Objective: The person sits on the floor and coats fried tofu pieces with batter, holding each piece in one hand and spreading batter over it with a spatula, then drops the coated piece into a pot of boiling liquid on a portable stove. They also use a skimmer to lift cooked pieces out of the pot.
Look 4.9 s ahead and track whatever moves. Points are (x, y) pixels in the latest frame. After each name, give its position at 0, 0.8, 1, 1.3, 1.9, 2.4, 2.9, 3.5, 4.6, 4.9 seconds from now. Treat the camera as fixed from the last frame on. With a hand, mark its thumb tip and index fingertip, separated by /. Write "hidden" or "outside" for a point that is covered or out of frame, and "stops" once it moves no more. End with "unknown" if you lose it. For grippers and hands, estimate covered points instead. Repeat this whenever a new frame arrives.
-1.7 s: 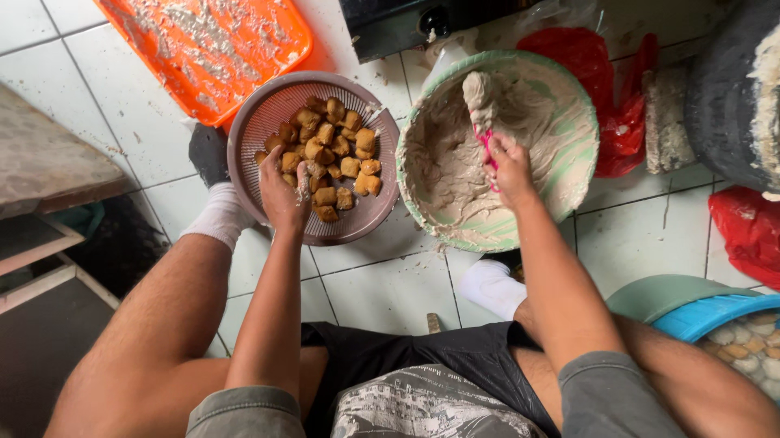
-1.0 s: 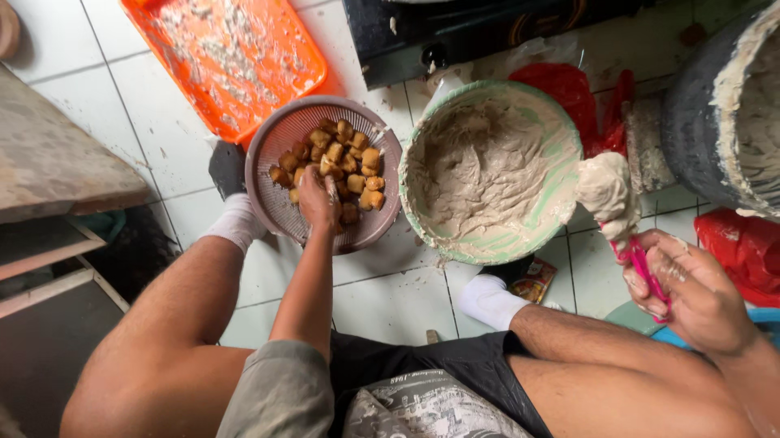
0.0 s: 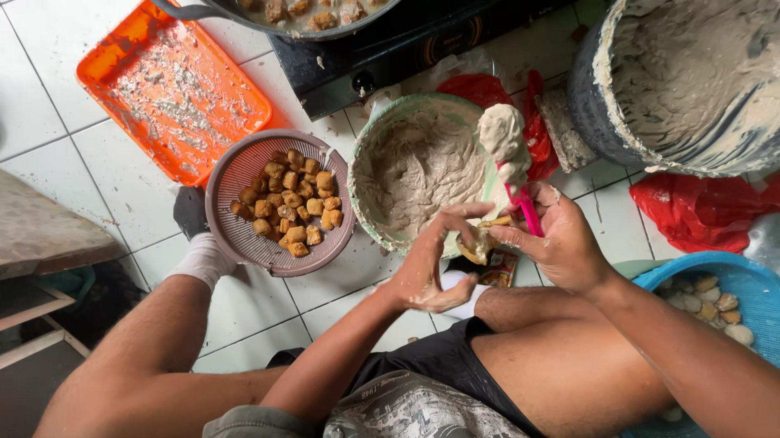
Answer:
pink plastic spatula: (519, 190) (531, 198) (525, 196) (535, 198) (534, 199) (538, 207) (496, 220) (518, 181) (457, 150) (549, 188)
fried tofu piece: (490, 231) (460, 181) (475, 184) (498, 195) (479, 180) (503, 201) (439, 145) hidden hidden hidden
left hand: (478, 266)/(468, 238) (453, 190)/(461, 188) (472, 186)/(476, 174) (491, 221)/(497, 173) (477, 230)/(472, 159) (504, 231)/(500, 185) (468, 171)/(436, 132) (328, 15)/outside (289, 227)/(286, 214) (302, 190)/(293, 171)
right hand: (501, 233)/(505, 199) (523, 218)/(519, 207) (537, 207)/(515, 218) (536, 219)/(528, 207) (545, 221)/(537, 221) (538, 245)/(523, 209) (512, 224)/(498, 241) (529, 195)/(513, 205) (463, 150)/(460, 154) (563, 192)/(563, 205)

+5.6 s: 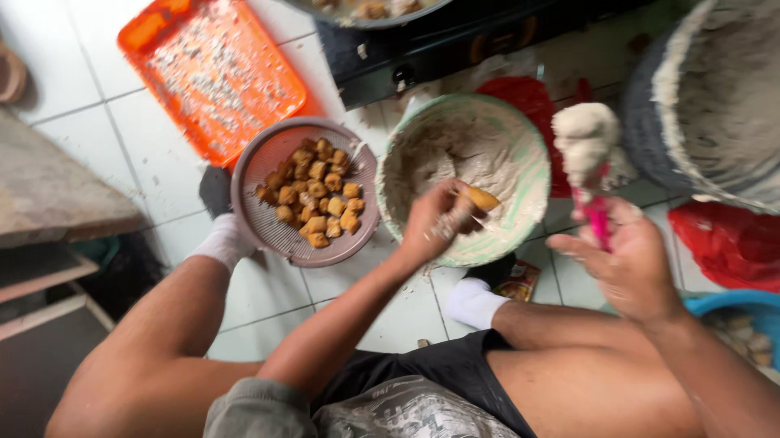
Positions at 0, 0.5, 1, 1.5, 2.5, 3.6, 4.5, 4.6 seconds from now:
pink plastic spatula: (594, 204) (587, 203) (586, 205) (623, 213) (582, 204) (573, 207) (518, 186) (496, 195)
fried tofu piece: (480, 200) (557, 228) (525, 182) (564, 188) (512, 207) (423, 81) hidden hidden
left hand: (469, 193)/(470, 194) (533, 228)/(536, 227) (523, 192)/(509, 184) (522, 196)/(551, 154) (521, 258)/(508, 159) (435, 106)/outside (302, 146)/(274, 102) (308, 180)/(284, 143)
right hand: (558, 246)/(578, 220) (560, 237)/(570, 209) (602, 223)/(574, 232) (625, 232)/(634, 224) (594, 227)/(583, 227) (590, 234)/(573, 240) (526, 200)/(524, 191) (498, 203)/(497, 202)

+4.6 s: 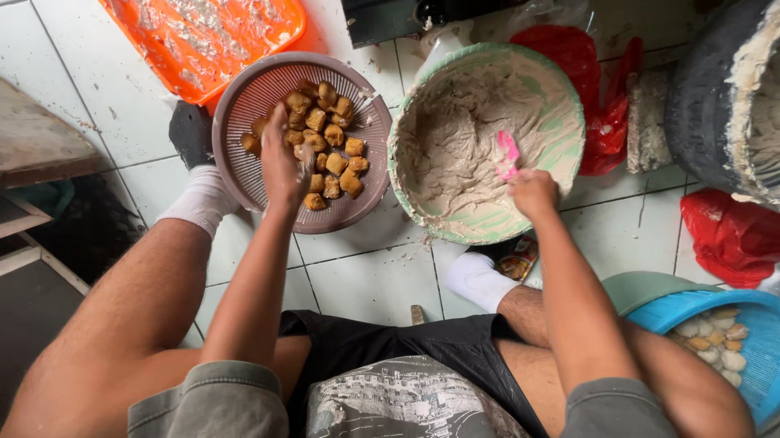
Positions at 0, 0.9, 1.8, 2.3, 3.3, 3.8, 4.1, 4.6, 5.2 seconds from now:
pink plastic spatula: (511, 164) (526, 135) (525, 185) (537, 181) (564, 192) (567, 192) (545, 222) (573, 214) (607, 170)
fried tofu piece: hidden hidden (451, 184) (502, 226) (508, 189) (512, 192) (495, 195) (477, 190) (490, 189)
left hand: (305, 133)/(278, 85) (330, 177)/(322, 163) (458, 179)/(453, 171) (489, 224)/(488, 206) (507, 204)/(521, 157) (510, 237)/(512, 157) (511, 229)/(504, 167) (500, 216)/(489, 164) (512, 222)/(498, 165)
right hand: (512, 173)/(510, 171) (523, 157)/(524, 170) (513, 203)/(513, 204) (517, 220)/(522, 205) (568, 213)/(562, 208) (576, 220)/(564, 212) (564, 249)/(553, 240) (590, 236)/(599, 220) (608, 205)/(608, 183)

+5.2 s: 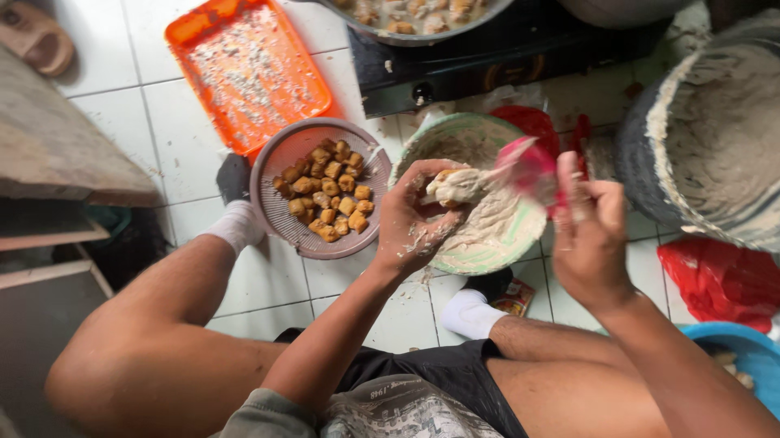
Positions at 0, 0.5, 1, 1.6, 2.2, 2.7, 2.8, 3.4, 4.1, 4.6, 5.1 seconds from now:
pink plastic spatula: (546, 180) (498, 204) (510, 204) (533, 204) (509, 194) (485, 192) (485, 190) (569, 183) (550, 207) (553, 209) (546, 206)
fried tofu piece: (455, 186) (444, 168) (452, 184) outside hidden hidden hidden hidden hidden hidden hidden
fried tofu piece: hidden hidden hidden hidden hidden hidden hidden hidden (475, 218) (515, 241) (509, 194)
left hand: (472, 211)/(459, 169) (452, 194)/(437, 155) (467, 210)/(454, 166) (433, 11)/outside (327, 154)/(319, 123) (317, 191)/(313, 182) (315, 187)/(311, 178) (345, 183)/(334, 166) (481, 225)/(478, 208) (501, 233)/(507, 233) (515, 216)/(509, 181)
right hand: (552, 208)/(548, 190) (501, 236)/(491, 230) (525, 236)/(514, 201) (548, 236)/(537, 222) (506, 202)/(505, 202) (482, 180)/(477, 181) (481, 182)/(479, 180) (577, 195)/(579, 205) (520, 252)/(532, 234) (531, 240)/(534, 234) (558, 233)/(544, 222)

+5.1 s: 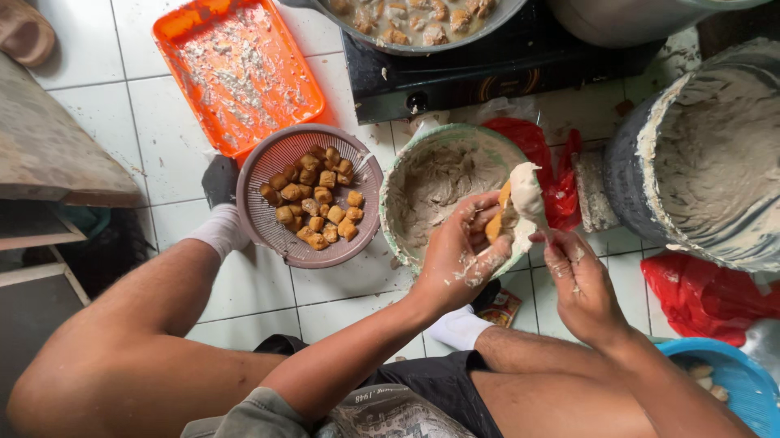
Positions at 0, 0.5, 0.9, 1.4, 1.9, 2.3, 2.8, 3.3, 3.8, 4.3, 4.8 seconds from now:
pink plastic spatula: (537, 224) (560, 230) (533, 241) (516, 217) (527, 212) (539, 224) (469, 202) (436, 193) (514, 189) (566, 230) (549, 229)
fried tofu piece: (502, 212) (511, 210) (497, 212) (472, 172) (419, 38) hidden hidden hidden hidden hidden hidden
fried tofu piece: hidden hidden hidden hidden hidden hidden hidden hidden hidden (353, 190) (515, 260)
left hand: (508, 235)/(502, 198) (505, 255)/(507, 187) (500, 249)/(486, 195) (486, 207)/(468, 151) (429, 58)/(421, 19) outside (311, 184)/(297, 162) (306, 191)/(295, 169) (326, 196)/(315, 174) (364, 185)/(359, 168) (507, 258)/(515, 263)
right hand: (549, 251)/(535, 239) (572, 255)/(569, 238) (546, 276)/(531, 260) (527, 255)/(508, 251) (542, 252)/(524, 247) (542, 242)/(525, 251) (467, 208)/(464, 208) (433, 192)/(426, 196) (518, 202)/(515, 207) (559, 264)/(563, 254) (521, 271)/(532, 248)

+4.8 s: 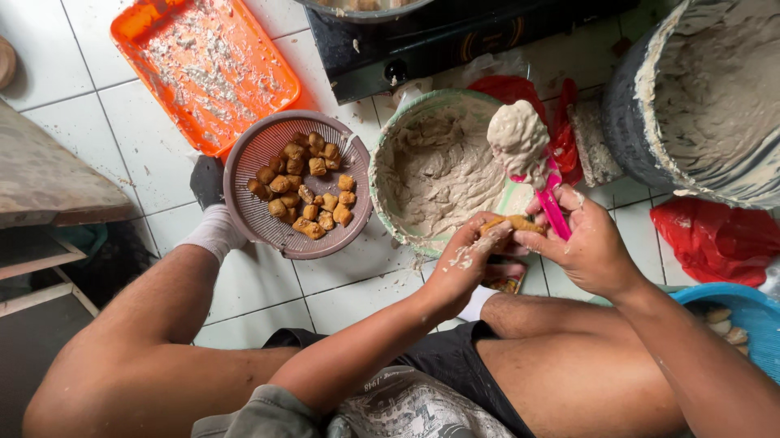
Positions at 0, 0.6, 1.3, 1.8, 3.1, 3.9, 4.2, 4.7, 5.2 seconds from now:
pink plastic spatula: (544, 191) (544, 190) (554, 199) (544, 204) (521, 188) (454, 174) (457, 157) (425, 171) (458, 143)
fried tofu piece: (512, 227) (474, 185) (491, 181) (485, 199) hidden hidden hidden hidden hidden
left hand: (503, 227)/(513, 230) (464, 195)/(460, 196) (491, 216)/(486, 161) (484, 237)/(490, 166) (360, 72)/(338, 26) (295, 195)/(273, 172) (292, 197)/(275, 174) (313, 194)/(302, 184) (324, 166)/(314, 172)
right hand: (519, 239)/(528, 213) (539, 216)/(524, 215) (557, 215)/(554, 200) (553, 232)/(543, 226) (535, 205)/(528, 204) (449, 171)/(442, 174) (452, 153)/(447, 161) (417, 167)/(415, 172) (453, 148)/(456, 154)

